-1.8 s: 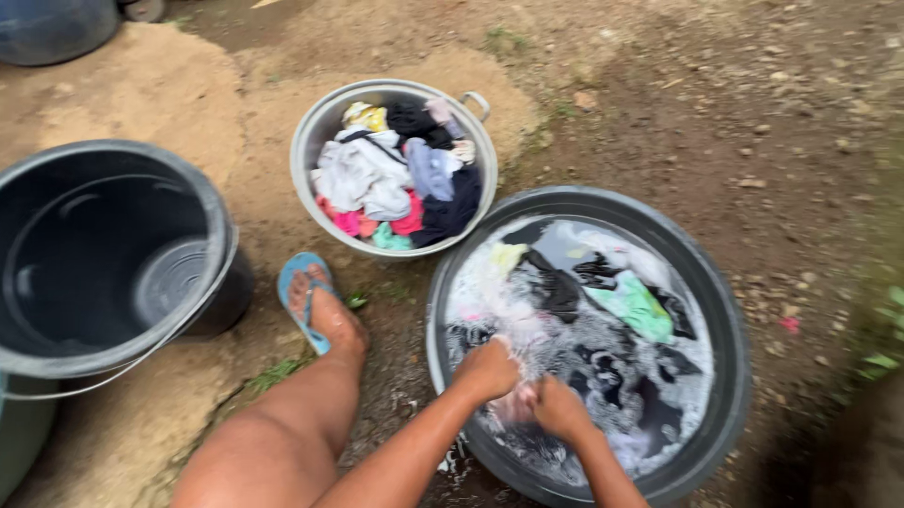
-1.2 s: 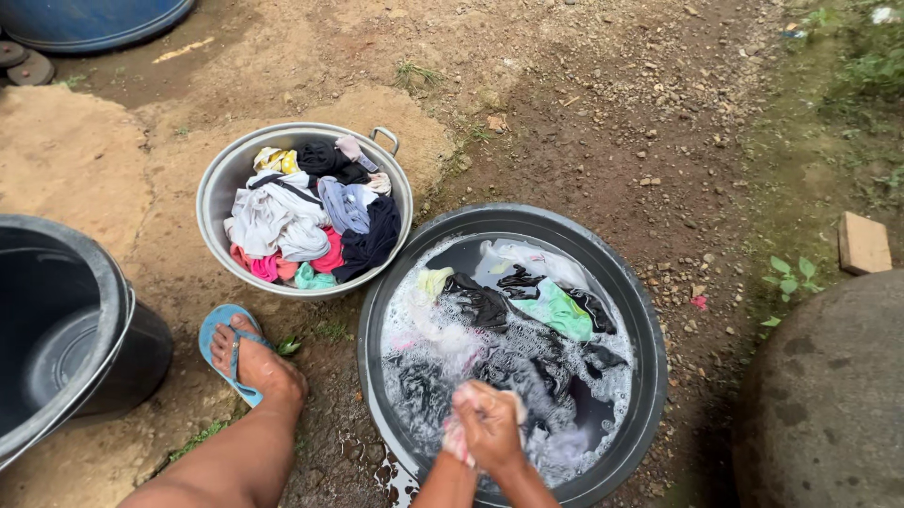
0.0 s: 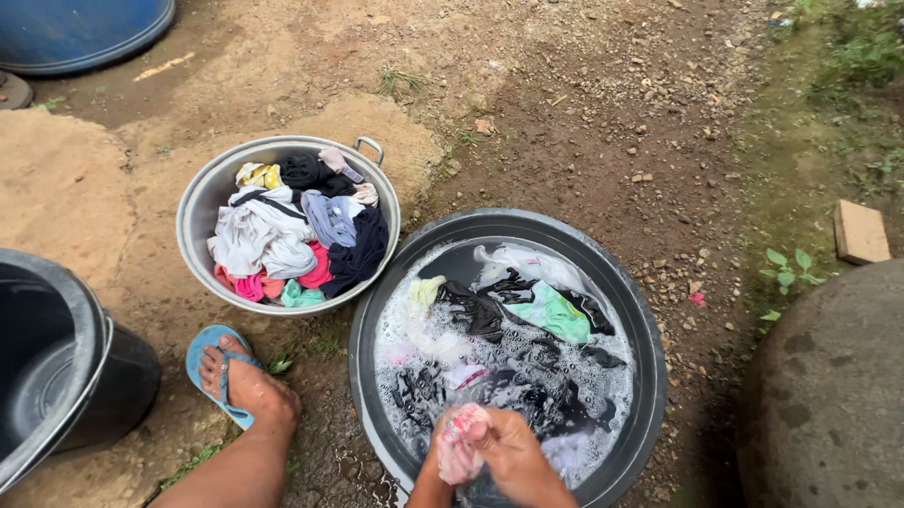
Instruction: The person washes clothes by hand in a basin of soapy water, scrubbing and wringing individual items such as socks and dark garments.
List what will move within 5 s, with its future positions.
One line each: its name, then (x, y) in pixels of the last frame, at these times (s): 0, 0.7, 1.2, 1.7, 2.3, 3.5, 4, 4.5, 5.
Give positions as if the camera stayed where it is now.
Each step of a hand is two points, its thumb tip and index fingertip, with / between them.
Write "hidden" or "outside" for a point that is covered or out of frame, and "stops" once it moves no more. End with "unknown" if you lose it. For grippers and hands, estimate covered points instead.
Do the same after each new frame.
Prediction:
pale pink garment: (460, 442) (480, 422) (480, 428) (487, 438) (490, 435) (483, 462) (481, 464) (501, 457) (502, 442)
left hand: (461, 408)/(471, 414) (466, 409)/(472, 410) (431, 405)/(443, 409) (481, 404)/(501, 416) (458, 426)/(437, 425) (461, 430)/(429, 433) (477, 419)/(495, 429) (483, 417)/(506, 432) (507, 488)/(482, 416)
right hand: (472, 423)/(455, 440) (499, 401)/(504, 405) (511, 405)/(500, 415) (492, 415)/(492, 415) (496, 437)/(506, 433) (490, 459)/(495, 458) (474, 418)/(471, 444) (514, 416)/(522, 429) (501, 406)/(502, 425)

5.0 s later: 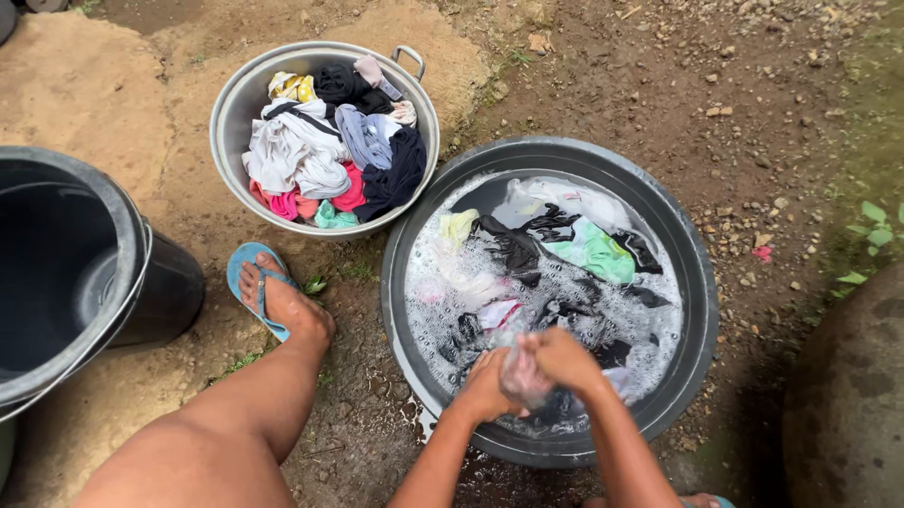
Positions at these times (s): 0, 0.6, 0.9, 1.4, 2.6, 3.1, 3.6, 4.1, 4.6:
pale pink garment: (523, 375) (548, 342) (537, 357) (507, 359) (315, 124) stops
small black garment: hidden hidden hidden hidden (509, 354) (503, 361) (515, 364) (510, 331) (507, 368)
left hand: (524, 418)/(503, 348) (562, 320)/(546, 310) (559, 312)/(546, 298) (495, 293)/(506, 319) (488, 323)/(492, 330) (505, 325)/(524, 330) (489, 332)/(482, 340) (484, 295)/(488, 296) (508, 330)/(524, 339)
right hand: (525, 340)/(523, 359) (582, 332)/(544, 333) (545, 356)/(495, 335) (489, 377)/(493, 373) (523, 340)/(534, 351) (488, 338)/(491, 349) (549, 343)/(550, 346) (533, 353)/(532, 350) (489, 348)/(496, 374)

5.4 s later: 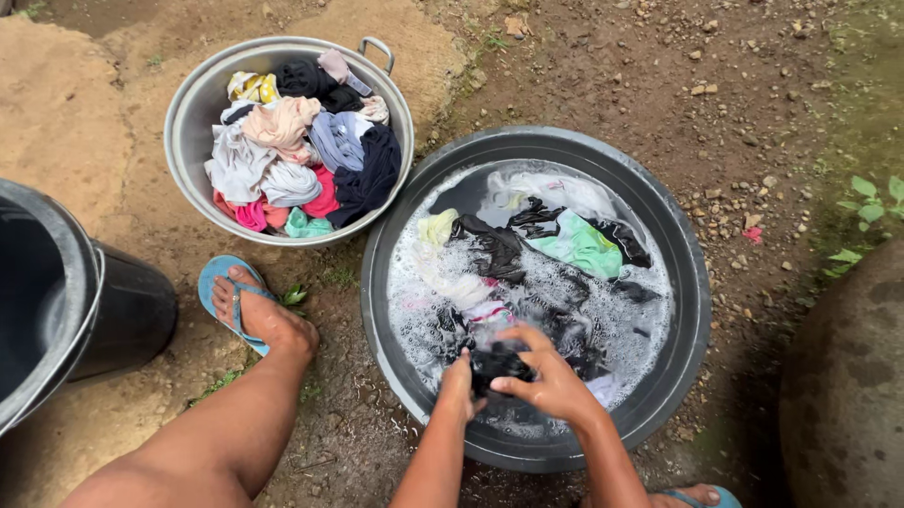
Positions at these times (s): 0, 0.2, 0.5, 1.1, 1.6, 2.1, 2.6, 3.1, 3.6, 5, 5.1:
small black garment: (497, 368) (481, 381) (521, 369) (479, 375) (506, 376) (485, 382) (502, 381) (485, 364) (526, 339) (462, 310) (463, 312)
left hand: (472, 350)/(474, 361) (492, 332)/(502, 341) (511, 347)/(520, 363) (466, 357)/(469, 362) (504, 341)/(515, 354) (454, 357)/(452, 366) (497, 347)/(506, 351) (472, 381)/(436, 350) (518, 377)/(514, 333) (464, 258)/(453, 260) (447, 268)/(406, 231)
right hand: (499, 389)/(503, 372) (458, 404)/(461, 390) (526, 326)/(533, 340) (468, 390)/(468, 370) (512, 330)/(513, 341) (499, 383)/(517, 359) (495, 343)/(503, 361) (537, 378)/(539, 375) (587, 348)/(546, 326) (433, 364)/(439, 338) (434, 342)/(446, 336)

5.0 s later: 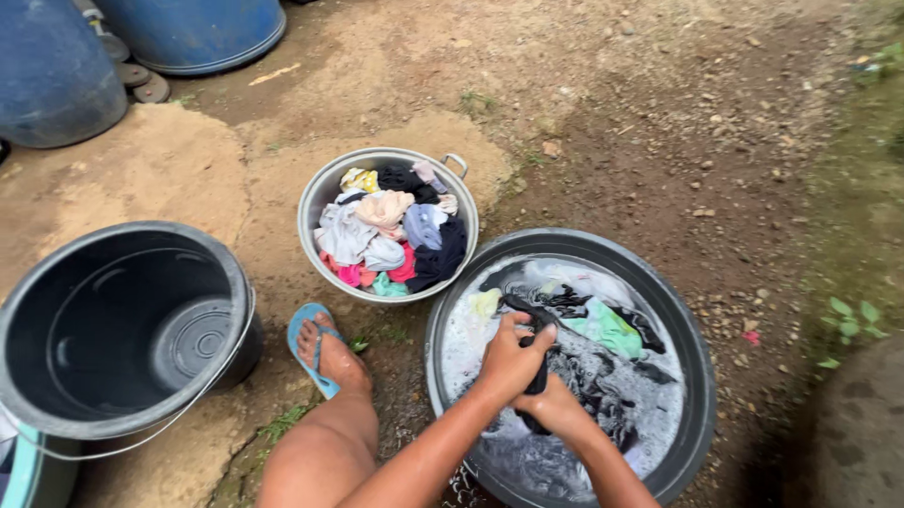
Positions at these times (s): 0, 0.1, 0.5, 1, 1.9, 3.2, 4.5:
small black garment: (535, 360) (533, 363) (451, 229) (437, 221) stops
dark and lavender sock: hidden hidden hidden (514, 429) (552, 412) (556, 394) (537, 407)
left hand: (545, 321)/(531, 322) (531, 327)/(501, 299) (478, 250)/(463, 227) (497, 299)/(487, 289) (540, 365)/(512, 350) (535, 348)/(530, 358) (513, 355)/(510, 369)
right hand: (509, 400)/(510, 383) (504, 386)/(509, 384) (488, 248)/(497, 238) (526, 435)/(528, 428) (564, 441)/(584, 421) (544, 371)/(555, 378) (556, 436)/(555, 417)

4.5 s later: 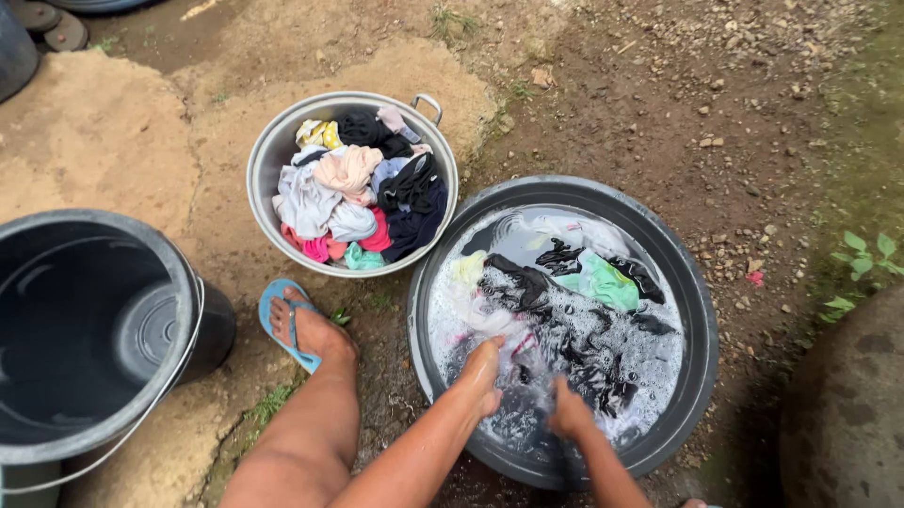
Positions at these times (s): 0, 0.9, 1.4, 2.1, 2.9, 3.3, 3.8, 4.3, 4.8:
dark and lavender sock: (531, 384) (520, 360) (525, 378) (524, 319) (509, 317) (502, 330) (479, 296) (272, 187) (272, 187)
white garment with magenta trim: hidden hidden hidden hidden (527, 414) (527, 414) (527, 414) (510, 414) (512, 374)
left hand: (502, 337)/(500, 346) (507, 327)/(526, 334) (507, 331)/(505, 340) (512, 278)/(542, 302) (526, 285)/(536, 303) (485, 294)/(499, 317) (461, 256)/(419, 236) (470, 273)/(449, 263) (503, 324)/(509, 327)
right hand: (553, 408)/(551, 388) (539, 317)/(537, 326) (548, 391)/(542, 369) (534, 319)/(545, 316) (505, 362)/(523, 362) (496, 382)/(510, 375) (462, 277)/(454, 287) (486, 393)/(485, 378) (511, 361)/(506, 357)

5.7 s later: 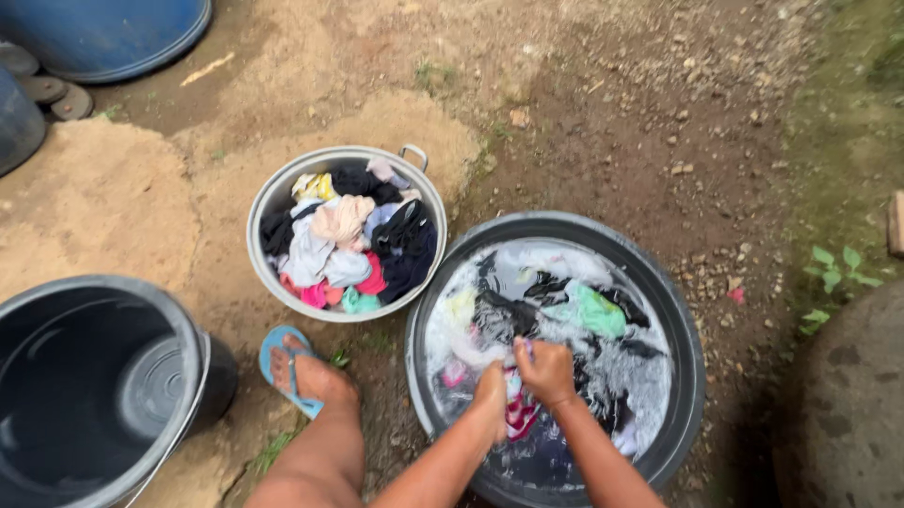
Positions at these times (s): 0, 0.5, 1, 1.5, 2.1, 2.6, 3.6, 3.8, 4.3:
white garment with magenta trim: (520, 406) (518, 393) (471, 382) (501, 383) (502, 382) (508, 395) (517, 384) (500, 364) (539, 395)
left hand: (500, 359)/(521, 362) (494, 358)/(492, 369) (490, 356)/(496, 368) (482, 349)/(499, 360) (484, 355)/(503, 365) (502, 362)/(512, 367) (498, 344)/(524, 358) (507, 344)/(529, 348) (504, 377)/(492, 379)
right hand: (518, 332)/(530, 351) (511, 419)/(521, 430) (448, 385)/(479, 388) (514, 352)/(526, 362) (516, 371)/(504, 384) (505, 362)/(516, 375) (534, 413)/(522, 394) (498, 370)/(496, 366) (570, 366)/(579, 378)

